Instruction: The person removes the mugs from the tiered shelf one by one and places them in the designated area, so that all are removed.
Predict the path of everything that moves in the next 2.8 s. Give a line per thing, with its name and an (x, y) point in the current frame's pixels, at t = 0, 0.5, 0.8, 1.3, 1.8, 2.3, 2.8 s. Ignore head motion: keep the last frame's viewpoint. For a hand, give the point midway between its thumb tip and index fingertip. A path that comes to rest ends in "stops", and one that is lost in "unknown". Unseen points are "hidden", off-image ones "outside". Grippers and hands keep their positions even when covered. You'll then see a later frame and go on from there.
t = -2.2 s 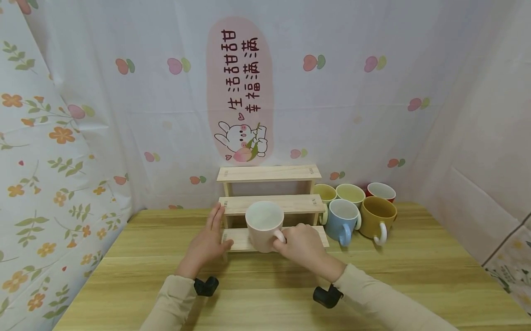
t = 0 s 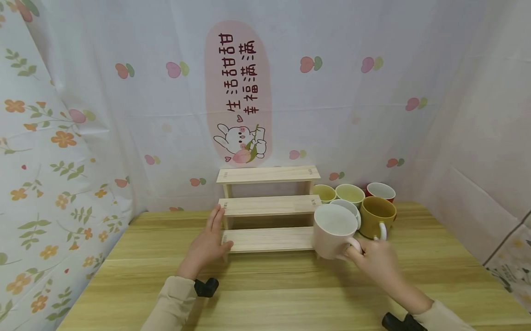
pale pink mug: (334, 231) (356, 234) (369, 241) (371, 244) (370, 244) (369, 241) (368, 239)
right hand: (360, 254) (388, 261) (400, 267) (396, 267) (394, 268) (389, 267) (388, 265)

